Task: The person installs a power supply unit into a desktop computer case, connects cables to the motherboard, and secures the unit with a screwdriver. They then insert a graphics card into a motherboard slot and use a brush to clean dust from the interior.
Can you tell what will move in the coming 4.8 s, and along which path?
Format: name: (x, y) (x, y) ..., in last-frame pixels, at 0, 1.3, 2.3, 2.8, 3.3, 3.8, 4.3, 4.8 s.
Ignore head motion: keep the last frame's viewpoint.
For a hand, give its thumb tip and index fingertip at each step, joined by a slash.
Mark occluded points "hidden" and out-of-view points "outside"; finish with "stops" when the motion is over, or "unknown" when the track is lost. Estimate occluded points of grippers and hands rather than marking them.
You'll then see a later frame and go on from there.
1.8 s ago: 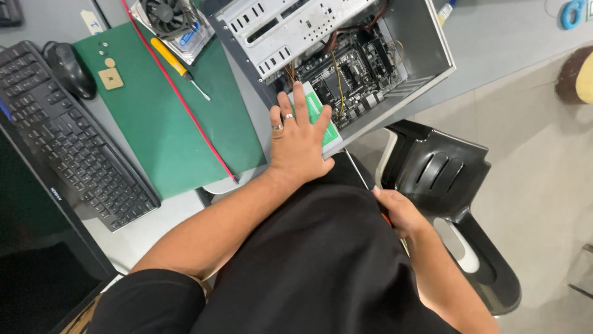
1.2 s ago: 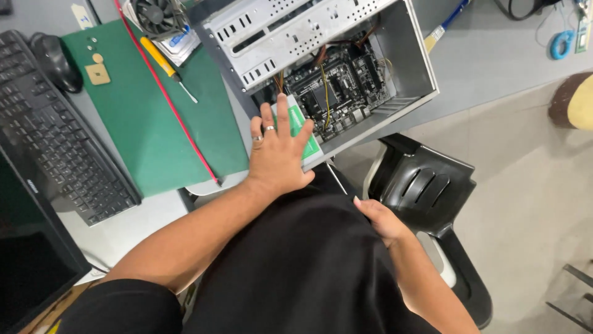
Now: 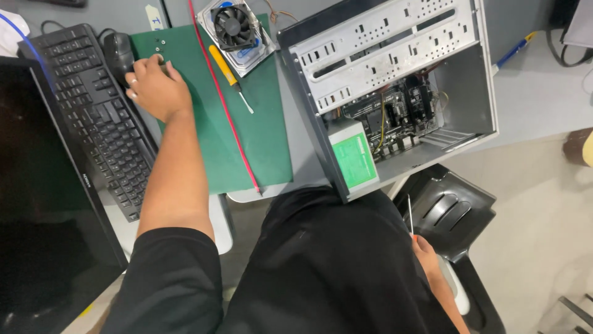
orange and black screwdriver: (412, 232) (499, 119) (501, 118) (502, 117) (508, 110) (512, 112) (518, 113) (518, 113)
blue and yellow paintbrush: (508, 56) (508, 56) (508, 56) (508, 56) (508, 56) (504, 70) (426, 116) (410, 103)
coin cell battery: (158, 58) hidden hidden hidden (403, 123) stops
left hand: (165, 66)/(159, 61) (423, 131)/(416, 133) (402, 122)/(402, 128) (396, 133)/(396, 139) (411, 131)/(410, 127) (432, 160)/(418, 158) (387, 152)/(375, 139) (387, 153)/(377, 143)
right hand: (411, 233)/(403, 244) (496, 131)/(494, 133) (494, 130)/(495, 134) (496, 128)/(496, 133) (511, 87)/(511, 94) (488, 78)/(495, 78) (421, 114)/(418, 111) (400, 114)/(399, 106)

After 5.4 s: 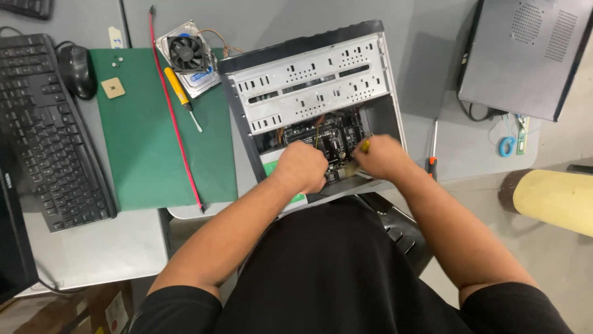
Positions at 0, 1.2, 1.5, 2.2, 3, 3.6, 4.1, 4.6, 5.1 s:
blue and yellow paintbrush: (357, 157) (435, 156) (447, 198) (426, 161) (410, 138) stops
square CPU chip: (113, 88) (113, 88) (113, 88) (190, 138) (338, 181) (341, 188) (336, 180) (337, 182) (346, 131)
left hand: (319, 178)/(310, 177) (138, 118)/(126, 116) (131, 90)/(102, 103) (178, 143)/(201, 141) (322, 166)/(344, 178) (342, 166)/(344, 190) (331, 163)/(350, 180) (339, 164)/(344, 174) (339, 187)/(331, 182)
right hand: (356, 155)/(360, 158) (439, 176)/(423, 175) (458, 216)/(443, 211) (410, 166)/(412, 160) (341, 195)/(340, 160) (338, 198)/(350, 179) (351, 201)/(351, 168) (341, 191)/(338, 170) (347, 129)/(346, 135)

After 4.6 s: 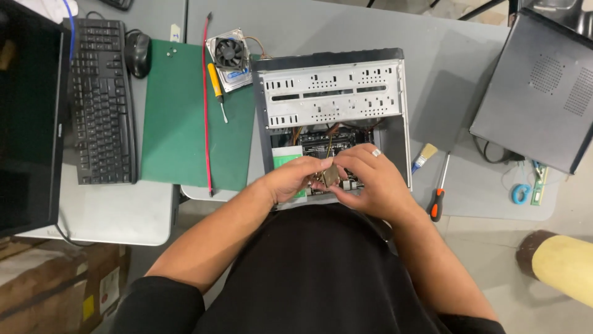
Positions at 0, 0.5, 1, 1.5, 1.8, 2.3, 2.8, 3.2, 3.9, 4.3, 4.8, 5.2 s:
square CPU chip: (330, 175) (351, 140) (333, 160) (363, 148) (383, 158) (382, 166) (369, 165) (329, 168) (319, 166) stops
left hand: (334, 160)/(339, 173) (335, 190)/(330, 186) (317, 182)/(317, 175) (337, 166)/(334, 171) (338, 172)/(335, 174) (340, 167)/(337, 168) (325, 179)/(323, 180) (316, 186)/(313, 181) (253, 153)/(260, 149) (214, 158)/(220, 158) (223, 170)/(227, 170) (217, 170)/(223, 170)
right hand: (331, 184)/(331, 163) (351, 137)/(351, 145) (334, 171)/(339, 156) (357, 154)/(369, 149) (379, 166)/(389, 161) (379, 173)/(386, 167) (366, 172)/(374, 164) (330, 175)/(333, 160) (323, 171)/(323, 158) (323, 172)/(323, 158) (322, 172)/(322, 157) (330, 167)/(330, 159)

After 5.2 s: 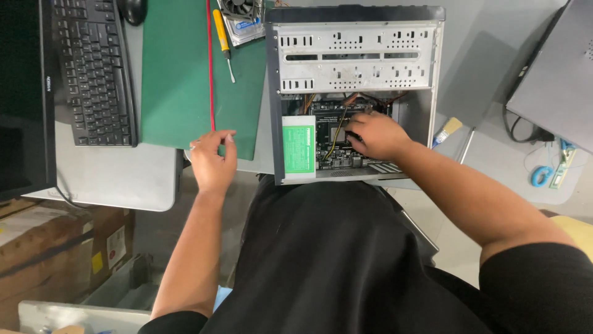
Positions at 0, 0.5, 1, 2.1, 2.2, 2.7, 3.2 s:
blue and yellow paintbrush: (439, 139) (439, 139) (439, 139) (438, 141) (432, 145) (483, 120) (343, 115)
left hand: (228, 136)/(234, 137) (292, 143)/(298, 144) (295, 141)/(299, 145) (301, 140)/(304, 145) (300, 139)/(302, 145) (301, 140)/(303, 145) (295, 139)/(299, 146)
right hand: (349, 138)/(349, 130) (352, 147)/(348, 141) (350, 144)/(349, 145) (426, 147)/(436, 160) (417, 156)/(420, 166) (489, 154)/(485, 137) (349, 126)/(341, 117)

